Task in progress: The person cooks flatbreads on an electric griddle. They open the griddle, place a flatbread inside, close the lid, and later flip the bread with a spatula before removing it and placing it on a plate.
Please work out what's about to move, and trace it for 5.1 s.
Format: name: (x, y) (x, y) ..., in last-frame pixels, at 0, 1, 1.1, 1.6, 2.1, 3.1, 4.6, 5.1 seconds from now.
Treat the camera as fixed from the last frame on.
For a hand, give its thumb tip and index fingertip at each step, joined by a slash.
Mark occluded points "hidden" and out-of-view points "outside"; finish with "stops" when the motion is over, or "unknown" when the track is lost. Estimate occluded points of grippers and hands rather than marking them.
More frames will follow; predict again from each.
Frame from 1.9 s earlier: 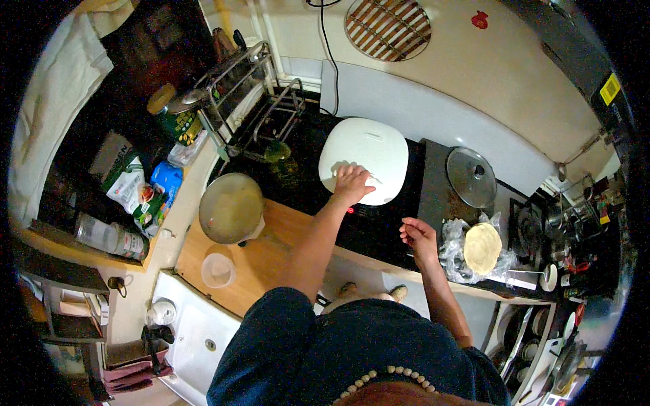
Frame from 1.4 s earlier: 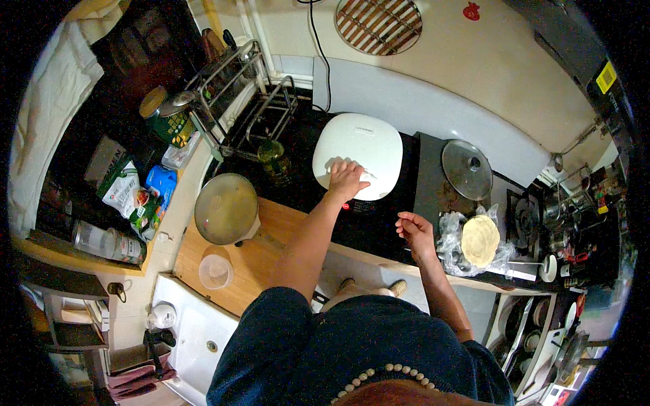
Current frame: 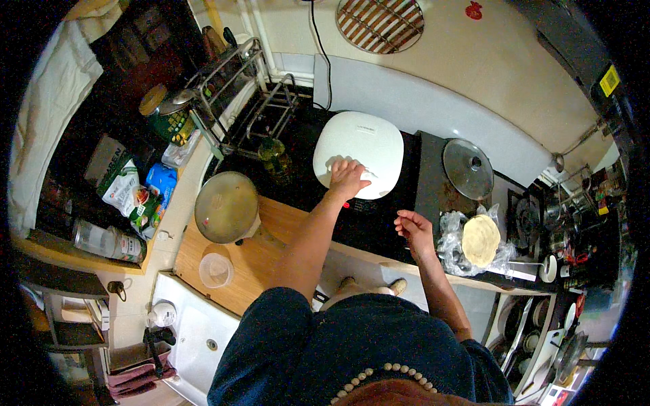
left hand: (369, 183)/(362, 169) (367, 185)/(361, 169) (367, 185)/(361, 169) (369, 184)/(362, 169) (363, 184)/(358, 170) (348, 171)/(346, 156) stops
right hand: (403, 220)/(399, 214) (404, 219)/(399, 213) (404, 219)/(400, 213) (405, 220)/(400, 214) (401, 219)/(397, 213) (396, 209)/(393, 204) (406, 196)/(400, 190) (409, 196)/(403, 190)

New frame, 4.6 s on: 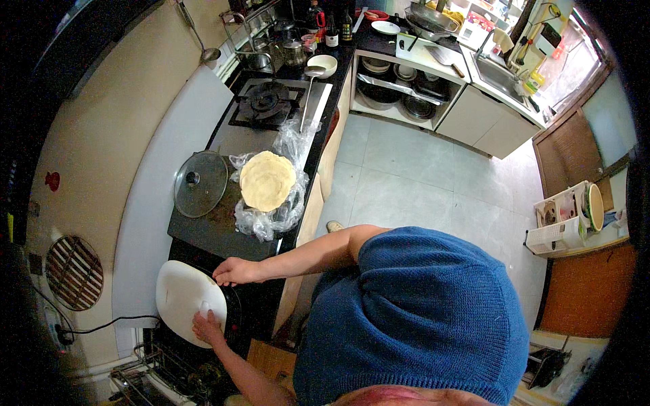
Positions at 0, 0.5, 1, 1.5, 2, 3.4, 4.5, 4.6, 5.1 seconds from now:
left hand: (209, 312)/(198, 314) (209, 311)/(197, 312) (208, 313)/(196, 316) (210, 312)/(198, 313) (211, 313)/(198, 313) (215, 310)/(203, 312) (211, 324)/(197, 322) (209, 322)/(197, 321) (212, 332)/(198, 329)
right hand: (216, 280)/(214, 280) (216, 277)/(214, 277) (218, 278)/(215, 277) (218, 279)/(216, 279) (219, 280)/(217, 280) (229, 275)/(227, 275) (247, 212)/(243, 214) (255, 193)/(250, 196) (300, 121)/(307, 115)

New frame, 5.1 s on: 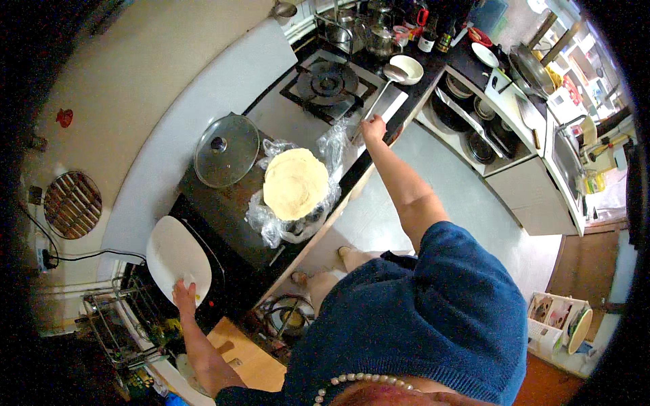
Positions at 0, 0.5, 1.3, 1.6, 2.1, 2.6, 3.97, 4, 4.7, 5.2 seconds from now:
long metal spatula: (380, 96) (383, 95) (268, 137) (208, 188) (210, 201) (218, 193) (221, 214) (221, 214) (219, 206) (226, 200)
left hand: (192, 287)/(181, 280) (194, 285)/(183, 277) (196, 281)/(183, 274) (196, 279)/(184, 274) (194, 277)/(184, 273) (199, 280)/(185, 274) (201, 274)/(190, 271) stops
right hand: (362, 120)/(372, 116) (363, 123)/(367, 121) (306, 181)/(301, 172) (260, 229)/(237, 206) (262, 234)/(244, 212) (275, 225)/(262, 205) (280, 233)/(268, 219) (279, 234)/(269, 219) (279, 224)/(269, 216) (283, 217)/(272, 210)

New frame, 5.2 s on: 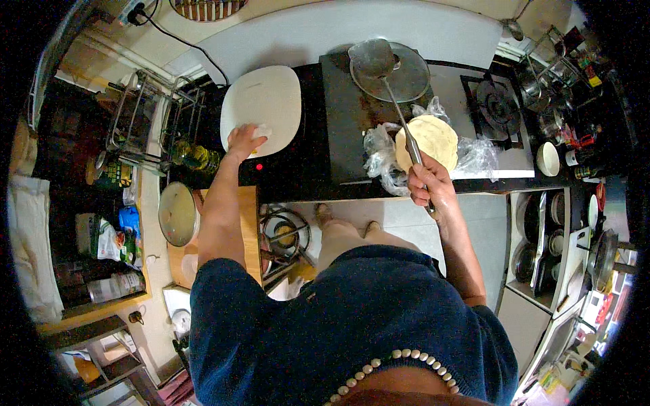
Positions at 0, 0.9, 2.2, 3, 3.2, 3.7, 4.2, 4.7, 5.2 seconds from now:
white electric griddle lid: (261, 111) (261, 111) (261, 111) (261, 111) (261, 111) (261, 111) (261, 113) (253, 95) (242, 55)
long metal spatula: (396, 107) (405, 116) (376, 113) (341, 112) (326, 116) (308, 120) (320, 115) (335, 101) (352, 96)
left hand: (264, 138)/(255, 129) (263, 139)/(253, 126) (264, 139)/(255, 127) (271, 139)/(262, 127) (273, 141)/(263, 126) (255, 147)/(253, 130) (251, 141)/(251, 130) (232, 100)/(228, 90) (219, 41)/(216, 36)
right hand: (417, 165)/(408, 150) (423, 165)/(413, 153) (403, 168)/(393, 157) (375, 166)/(370, 158) (361, 166)/(355, 158) (337, 171)/(337, 155) (352, 162)/(351, 158) (364, 153)/(361, 147) (377, 155)/(377, 142)

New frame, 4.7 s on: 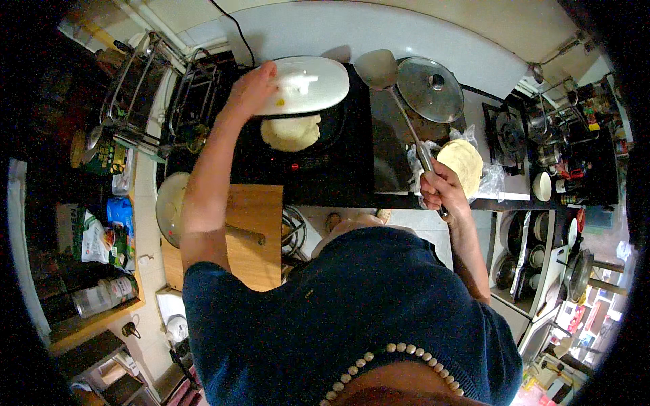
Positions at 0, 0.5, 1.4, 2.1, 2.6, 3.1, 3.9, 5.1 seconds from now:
white electric griddle lid: (297, 85) (291, 37) (296, 18) (287, 27) stops
long metal spatula: (404, 116) (420, 115) (419, 112) (376, 118) (369, 133) (360, 117) (376, 117) (351, 113)
round pale flatbread: (290, 133) (290, 133) (290, 133) (290, 133) (290, 133) (291, 126) (288, 109) (298, 119)
left hand: (274, 86)/(270, 74) (269, 15)/(269, 8) outside (264, 100)/(260, 94) (265, 118)/(264, 112) (283, 105)/(292, 96) (282, 97)/(284, 92) (304, 133)/(300, 125)
right hand: (427, 173)/(422, 166) (440, 178)/(434, 163) (442, 172)/(436, 160) (416, 137)/(407, 123) (417, 140)/(406, 135) (399, 130)/(390, 122) (418, 141)/(409, 128) (392, 150)/(380, 127)

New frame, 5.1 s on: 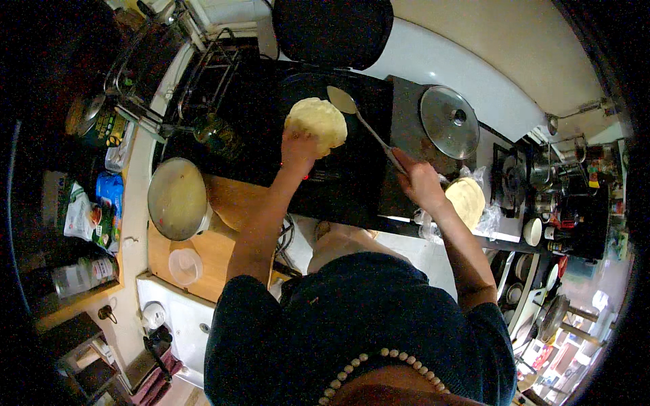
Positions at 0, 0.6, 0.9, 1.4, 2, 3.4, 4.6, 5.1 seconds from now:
white electric griddle lid: (332, 29) (332, 29) (332, 29) (332, 29) (337, 20) (320, 110) (317, 108) (310, 105)
long metal spatula: (373, 133) (349, 125) (359, 127) (350, 118) (396, 133) (453, 126) (495, 209) (506, 236)
round pale flatbread: (316, 126) (302, 126) (302, 128) (303, 129) (303, 129) hidden hidden hidden
left hand: (318, 141)/(316, 132) (323, 158)/(319, 148) (321, 161)/(316, 152) (299, 142)/(293, 133) outside (309, 138)/(312, 134) (285, 137)/(292, 119) (278, 134)/(283, 114)
right hand: (406, 179)/(399, 153) (384, 167)/(376, 140) (389, 175)/(383, 148) (384, 166)/(376, 139) (423, 198)/(425, 170) (461, 191)/(466, 169) (472, 244)/(467, 243) (484, 258)/(481, 257)

